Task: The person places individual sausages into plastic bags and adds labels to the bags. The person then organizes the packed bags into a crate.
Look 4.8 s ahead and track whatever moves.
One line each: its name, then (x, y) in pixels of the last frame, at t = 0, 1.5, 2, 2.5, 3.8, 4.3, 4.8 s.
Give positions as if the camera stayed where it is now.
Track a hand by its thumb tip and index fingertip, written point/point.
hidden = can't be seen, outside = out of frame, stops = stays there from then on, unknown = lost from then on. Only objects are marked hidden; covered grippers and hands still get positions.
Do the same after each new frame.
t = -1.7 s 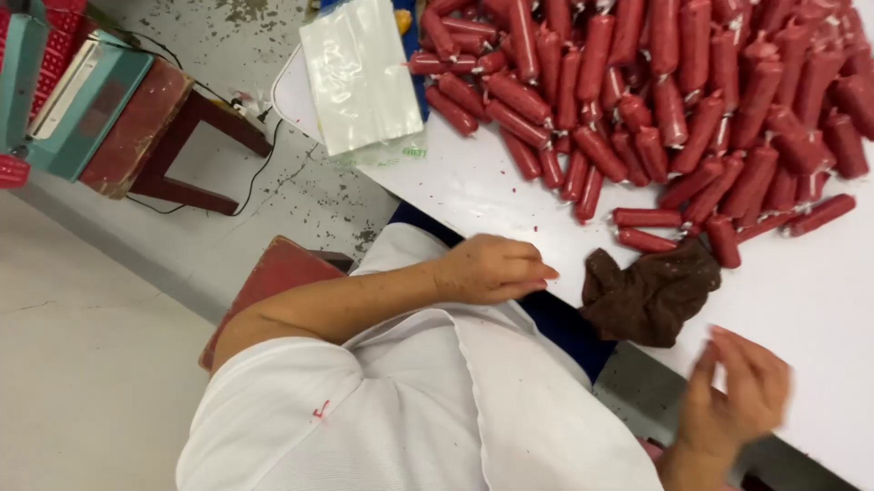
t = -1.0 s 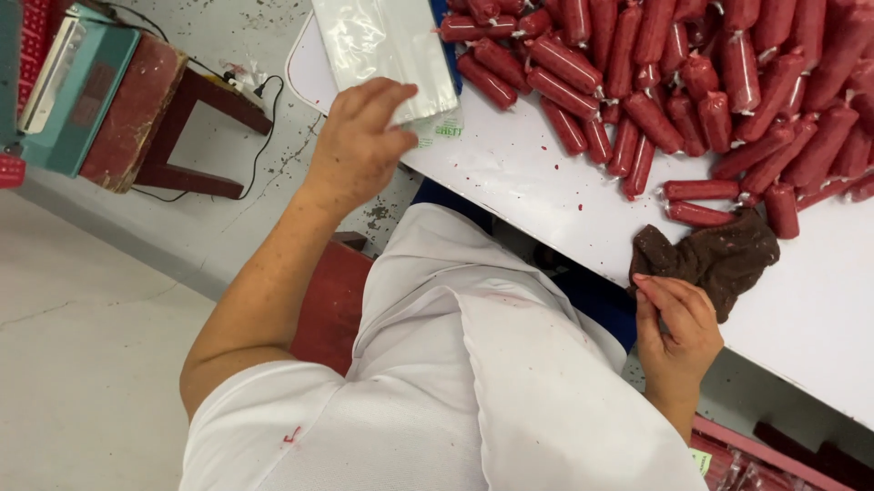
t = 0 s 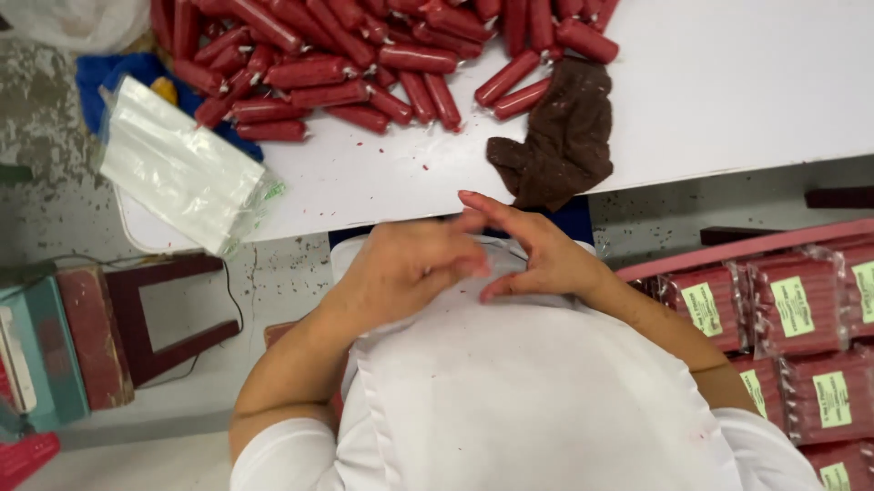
clear plastic bag: (471, 266) (745, 29) (753, 29) (779, 26) (796, 37) (786, 40) (776, 40)
brown cloth: (557, 136) (557, 136) (557, 136) (557, 136) hidden outside outside
red sausage: hidden (700, 33) (702, 24) (702, 24) (702, 24) (702, 24) (670, 43)
red sausage: hidden hidden hidden outside (724, 76) stops
left hand: (483, 271)/(488, 266) (636, 82)/(656, 55) outside outside unknown
right hand: (481, 299)/(462, 192) (685, 105)/(693, 100) (720, 117)/(691, 107) (743, 91)/(724, 66) (766, 79)/(790, 41) (767, 80)/(790, 43) (749, 90)/(760, 50)

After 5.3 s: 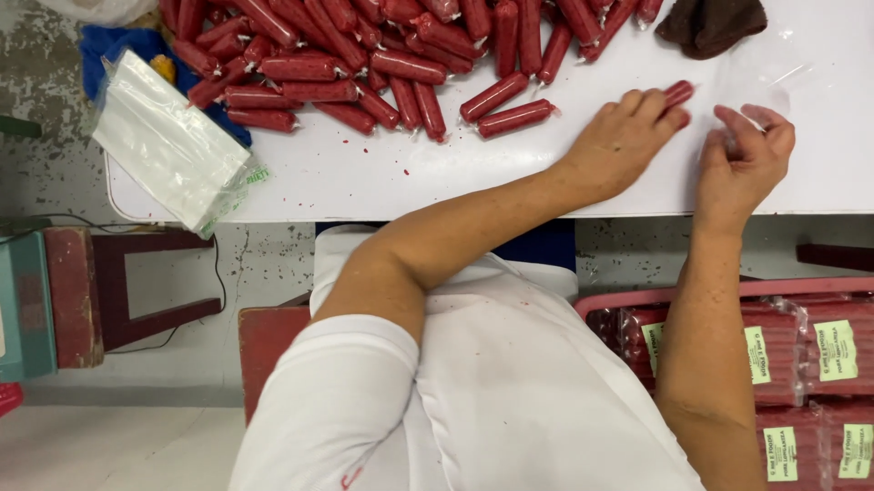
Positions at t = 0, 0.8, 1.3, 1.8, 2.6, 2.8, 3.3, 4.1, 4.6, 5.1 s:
clear plastic bag: (758, 75) (744, 93) (745, 88) (744, 98) (655, 106) (637, 100) (713, 161) (671, 148) (668, 140) (637, 140)
red sausage: (669, 98) (600, 161) (600, 161) (600, 188) (600, 241) (595, 223) (578, 194) (622, 184) (651, 178) (641, 165)
red sausage: (677, 120) (635, 135) (613, 143) (601, 168) (577, 216) (575, 201) hidden hidden hidden hidden
red sausage: hidden (624, 104) (604, 125) (643, 131) (605, 199) (599, 183) (578, 171) (566, 183) (606, 151) (625, 121)
left hand: (647, 136)/(680, 116) (617, 110)/(642, 85) (522, 56)/(536, 12) (631, 154)/(674, 117) (574, 229)/(623, 177) (579, 223)/(622, 165) (583, 210)/(602, 155) (572, 216)/(603, 136) (572, 201)/(630, 133) (590, 156)/(621, 105)
right hand: (724, 132)/(719, 120) (711, 136)/(703, 112) (713, 139)/(704, 115) (719, 141)/(709, 121) (623, 208)/(628, 141) (613, 206)/(614, 148) (613, 213)/(610, 133) (582, 203)/(605, 128) (589, 204)/(602, 129) (547, 189)/(529, 157)

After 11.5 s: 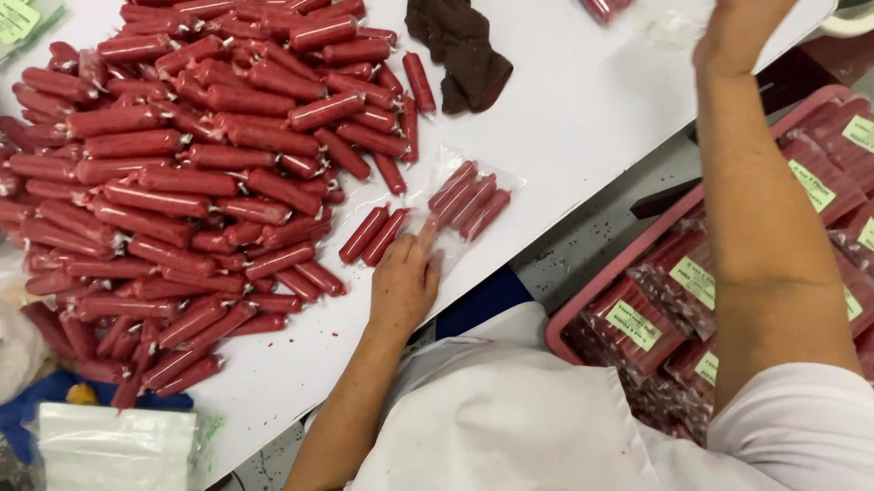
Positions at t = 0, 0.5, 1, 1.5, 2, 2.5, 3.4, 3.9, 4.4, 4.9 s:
clear plastic bag: (464, 202) (467, 201) (467, 202) (464, 233) (452, 245) (444, 246) (452, 247) (446, 241) (442, 251) (442, 250)
red sausage: (486, 214) (486, 214) (486, 214) (498, 248) (485, 262) stops
red sausage: (474, 202) (474, 202) (474, 202) (488, 236) (477, 249) (465, 250) stops
red sausage: (452, 185) (452, 185) (452, 185) (468, 213) (444, 218) (432, 223) (432, 223) (432, 215) stops
red sausage: (457, 203) (457, 203) (457, 203) (474, 230) (455, 235) (450, 238) (455, 238) (446, 227) stops
left hand: (439, 254)/(435, 220) (447, 254)/(436, 229) (454, 232)/(444, 210) (479, 249)/(466, 235) (461, 256)/(446, 230) (462, 276)/(445, 236) (441, 281)/(433, 255) (448, 287)/(459, 247) (338, 282)/(346, 254) (344, 252)/(341, 237)

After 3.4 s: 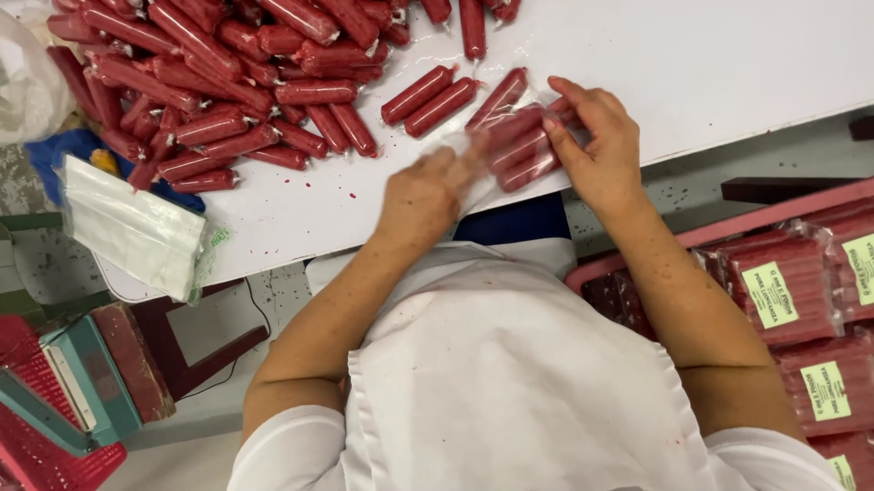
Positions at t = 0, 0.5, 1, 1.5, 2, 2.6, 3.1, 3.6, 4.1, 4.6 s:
red sausage: (530, 169) (530, 162) (532, 167) (533, 168) (533, 165) (538, 168) (537, 165) (537, 164) (553, 154) (538, 163)
red sausage: (523, 149) (524, 140) (521, 148) (522, 148) (523, 146) (527, 150) (527, 145) (527, 143) (540, 135) (530, 143)
red sausage: (497, 100) (500, 89) (504, 92) (504, 90) (505, 91) (505, 95) (506, 89) (506, 89) (520, 80) (521, 84)
red sausage: (516, 127) (511, 110) (508, 118) (510, 117) (512, 117) (512, 122) (513, 117) stops
red sausage: (417, 94) (417, 94) (417, 94) (409, 68) (412, 73) (436, 200) (425, 80) (412, 90) stops
red sausage: hidden hidden hidden hidden hidden hidden hidden hidden (461, 221) (468, 240)
left hand: (480, 173)/(483, 137) (485, 182)/(516, 141) (366, 128)/(384, 98) (384, 96)/(385, 75) (394, 104)/(391, 69) (411, 214)/(415, 197) (401, 102)/(395, 80) unknown
right hand: (549, 119)/(554, 80) (533, 112)/(532, 90) (541, 104)/(535, 85) (543, 104)/(544, 82) (545, 105)/(550, 79) (559, 112)/(564, 80) (557, 117)/(563, 83) (558, 116)/(566, 85) (566, 119)/(565, 91) (555, 126)/(553, 96)

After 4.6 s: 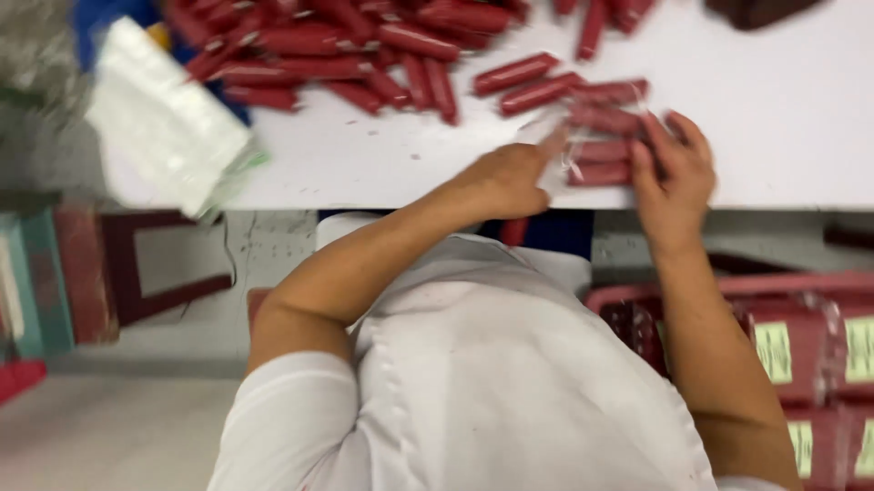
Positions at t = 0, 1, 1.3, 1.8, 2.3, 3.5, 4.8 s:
clear plastic bag: (594, 136) (591, 121) (595, 119) (598, 111) (562, 120) (589, 138) (584, 157)
red sausage: (609, 93) (584, 88) (586, 89) (592, 76) hidden (595, 92) (575, 133)
red sausage: (515, 228) (559, 203) (562, 202) (562, 190) (501, 227) (551, 161) (566, 152)
left hand: (536, 201)/(565, 132) (591, 168)/(622, 115) (603, 161)/(603, 155) (586, 157)/(626, 107) (515, 207)/(536, 161) (539, 177)/(546, 172) (520, 175)/(526, 170)
right hand: (637, 140)/(645, 111) (632, 130)/(627, 95) (620, 120)/(620, 78) (629, 110)/(624, 70) (608, 113)/(601, 71) (639, 132)/(626, 80) (631, 139)/(578, 124)

